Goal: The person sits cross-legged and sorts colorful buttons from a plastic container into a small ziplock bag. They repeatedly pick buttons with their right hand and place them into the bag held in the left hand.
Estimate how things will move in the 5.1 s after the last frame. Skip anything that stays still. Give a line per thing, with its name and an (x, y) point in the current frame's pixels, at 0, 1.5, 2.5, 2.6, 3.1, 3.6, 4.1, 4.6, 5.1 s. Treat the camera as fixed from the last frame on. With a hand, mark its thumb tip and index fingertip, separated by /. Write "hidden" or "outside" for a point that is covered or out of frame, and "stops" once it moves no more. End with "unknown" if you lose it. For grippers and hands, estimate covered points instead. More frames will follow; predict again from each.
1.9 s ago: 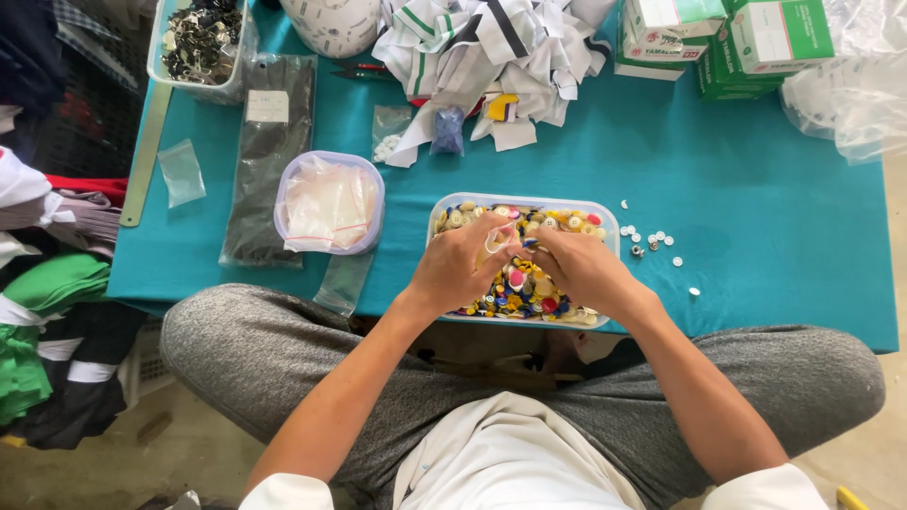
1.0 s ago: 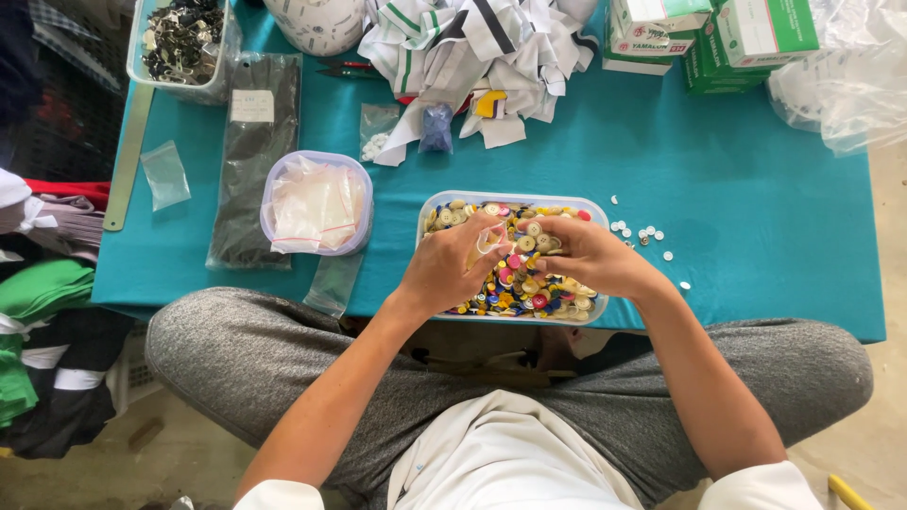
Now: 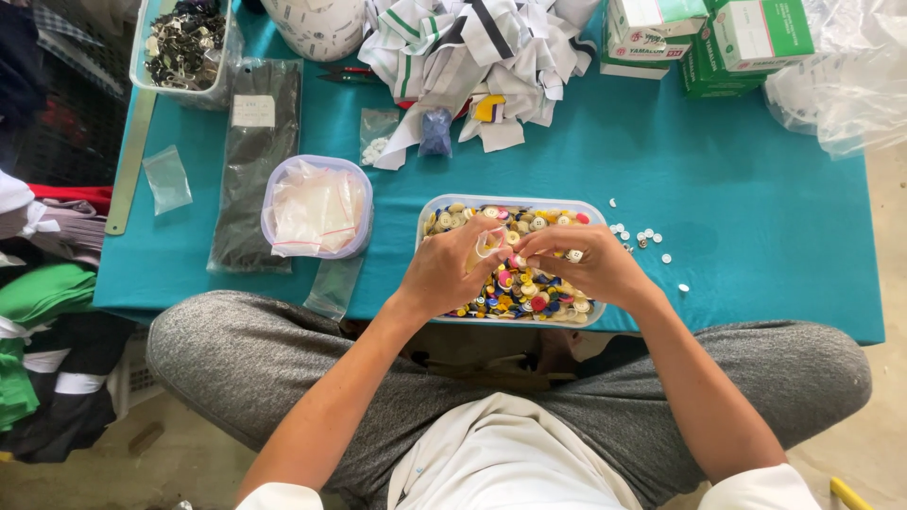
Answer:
left hand: (507, 251)/(505, 232) (506, 255)/(500, 233) (506, 247)/(494, 216) (505, 247)/(494, 216) (503, 249)/(496, 220) (503, 250)/(494, 220) (502, 251)/(497, 221) (503, 251)/(498, 220) (508, 264)/(505, 230)
right hand: (529, 265)/(517, 259) (529, 273)/(525, 233) (539, 245)/(527, 227) (540, 245)/(527, 220) (551, 249)/(525, 231) (532, 266)/(528, 250) (538, 260)/(531, 244) (544, 254)/(534, 246) (533, 258)/(529, 248)

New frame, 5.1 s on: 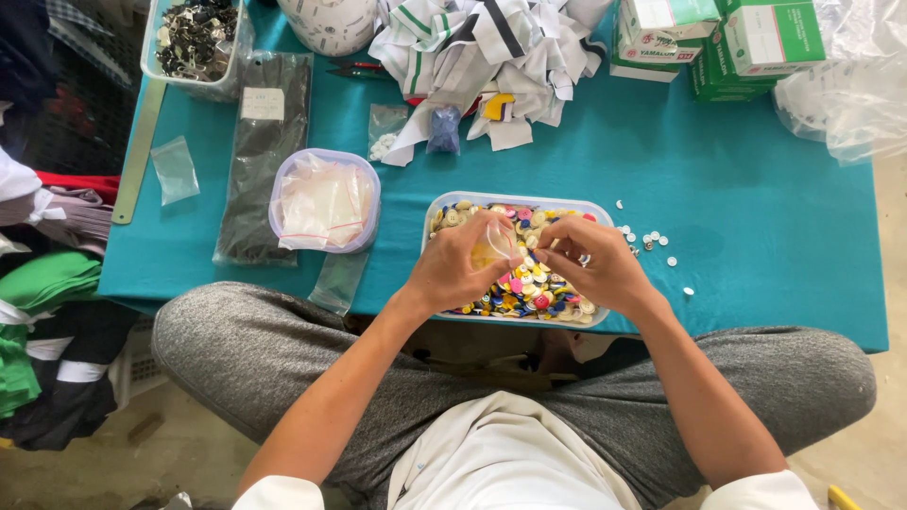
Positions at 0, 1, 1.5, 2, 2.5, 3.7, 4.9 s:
small clear ziplock bag of yellow buttons: (493, 246) (490, 227) (486, 236) (497, 248) (506, 259) (504, 241) (495, 236)
left hand: (515, 263)/(513, 229) (497, 240)/(488, 226) (515, 249)/(511, 218) (520, 265)/(517, 229) (524, 275)/(519, 245) (514, 271)/(506, 235) (525, 251)/(511, 222)
right hand: (539, 257)/(536, 248) (529, 268)/(520, 257) (524, 270)/(521, 261) (539, 258)/(531, 256) (536, 258)/(529, 251) (547, 258)/(533, 236) (547, 251)/(527, 239)

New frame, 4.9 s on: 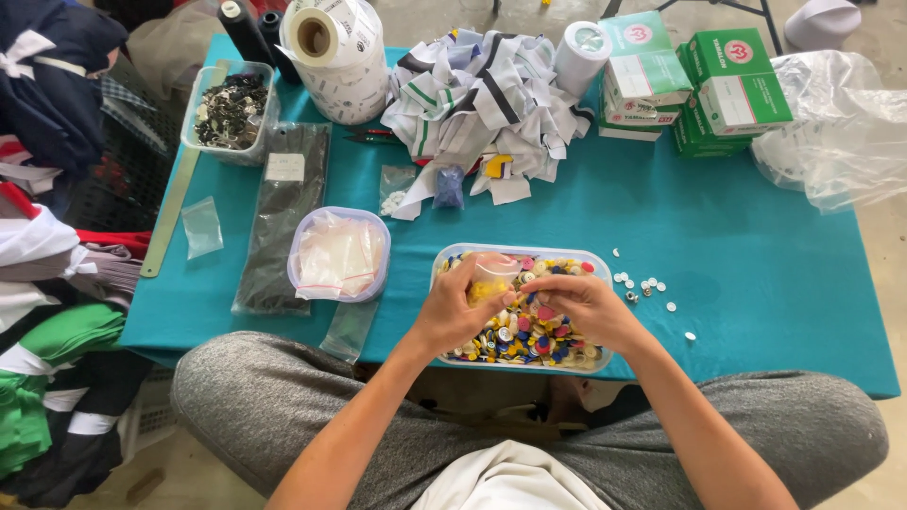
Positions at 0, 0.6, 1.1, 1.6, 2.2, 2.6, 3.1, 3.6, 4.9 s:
small clear ziplock bag of yellow buttons: (492, 280) (495, 287) (506, 301) (512, 291) (493, 272) (485, 269) (485, 272) (485, 275) (490, 283)
left hand: (520, 295)/(506, 268) (524, 296)/(517, 271) (531, 310)/(527, 291) (530, 314)/(532, 285) (525, 283)/(507, 266) (518, 274)/(498, 257) (515, 275)/(499, 257) (513, 278)/(502, 258) (513, 294)/(506, 269)
right hand: (542, 294)/(522, 283) (546, 289)/(527, 277) (534, 296)/(516, 290) (544, 292)/(526, 289) (520, 310)/(519, 270) (529, 290)/(508, 277) (533, 276)/(513, 263) (526, 289)/(515, 270) (535, 287)/(529, 280)

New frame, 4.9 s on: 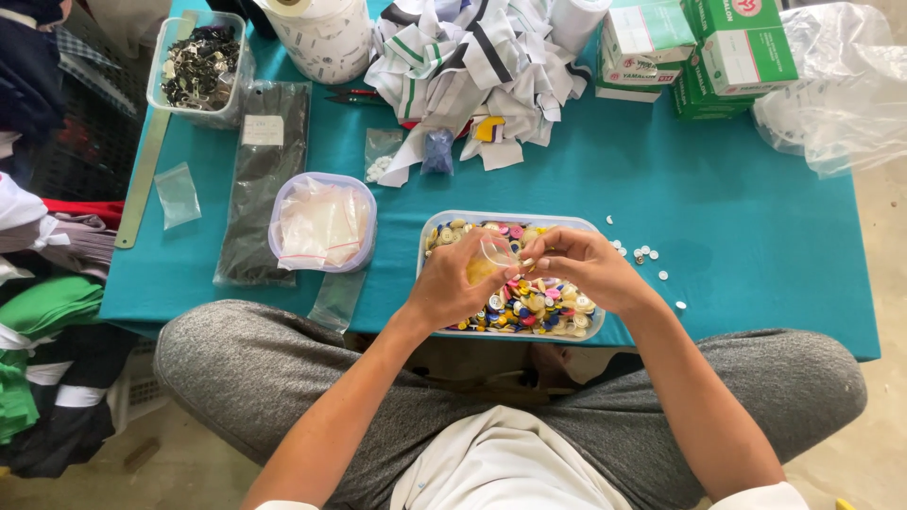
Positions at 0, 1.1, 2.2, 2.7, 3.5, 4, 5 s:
small clear ziplock bag of yellow buttons: (489, 259) (498, 268) (456, 243) (470, 253) (475, 254) (481, 259) (486, 248)
left hand: (513, 270)/(505, 244) (522, 281)/(512, 252) (485, 239)/(476, 227) (501, 256)/(490, 240) (502, 260)/(493, 236) (508, 267)/(499, 244) (504, 267)/(488, 237)
right hand: (535, 262)/(529, 255) (540, 251)/(536, 240) (474, 294)/(463, 270) (531, 268)/(518, 244) (537, 282)/(513, 231) (532, 272)/(522, 245) (514, 301)/(497, 262)

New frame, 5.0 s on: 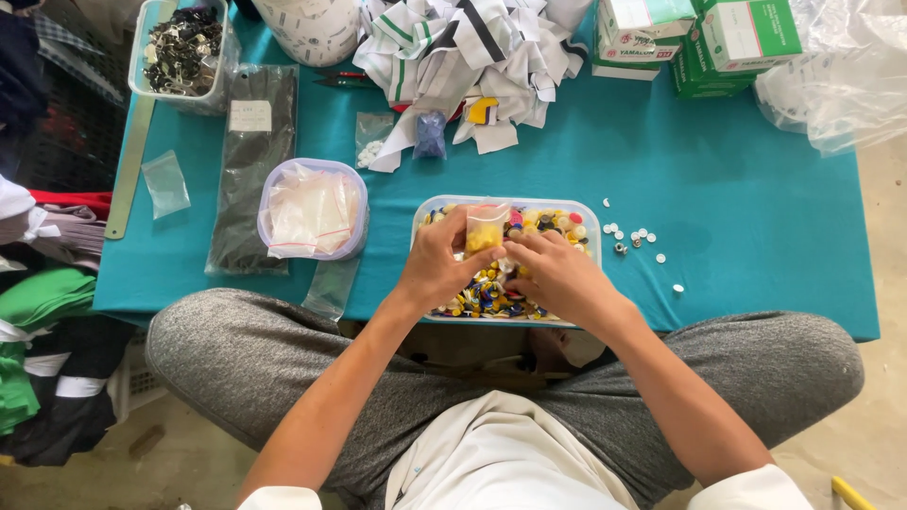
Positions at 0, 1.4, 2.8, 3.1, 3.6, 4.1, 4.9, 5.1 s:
small clear ziplock bag of yellow buttons: (485, 231) (477, 229) (482, 236) (500, 254) (502, 257) (490, 255) (501, 263) (499, 259)
left hand: (504, 250)/(487, 220) (492, 238)/(477, 225) (506, 246)/(494, 219) (524, 270)/(516, 237) (525, 272)/(520, 242) (518, 267)/(512, 241) (529, 273)/(515, 246) (529, 274)/(518, 243)
right hand: (514, 285)/(497, 246) (531, 237)/(510, 229) (577, 234)/(550, 215) (562, 241)/(547, 231) (547, 248)/(518, 233) (555, 257)/(535, 250) (532, 253)/(526, 232) (539, 237)/(538, 219)

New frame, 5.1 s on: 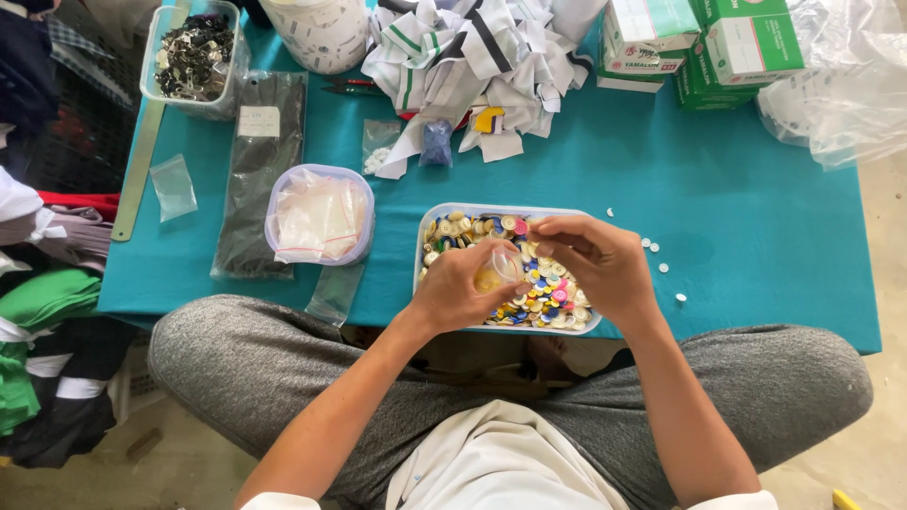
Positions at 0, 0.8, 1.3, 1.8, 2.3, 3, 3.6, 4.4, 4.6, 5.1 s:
small clear ziplock bag of yellow buttons: (497, 271) (480, 238) (482, 246) (483, 248) (492, 261) (480, 252) (479, 247) (479, 250) (481, 249) (486, 255)
left hand: (527, 287)/(517, 255) (504, 250)/(489, 220) (508, 259)/(497, 224) (510, 257)/(500, 227) (519, 271)/(507, 250) (511, 257)/(503, 244) (505, 252)/(500, 234) (506, 253)/(502, 232) (508, 254)/(502, 233) (513, 260)/(509, 237)
right hand: (538, 249)/(537, 231) (520, 293)/(511, 281) (536, 256)/(524, 244) (542, 255)/(534, 245) (537, 262)/(529, 250) (529, 287)/(516, 250) (522, 257)/(514, 246) (527, 254)/(522, 240) stops

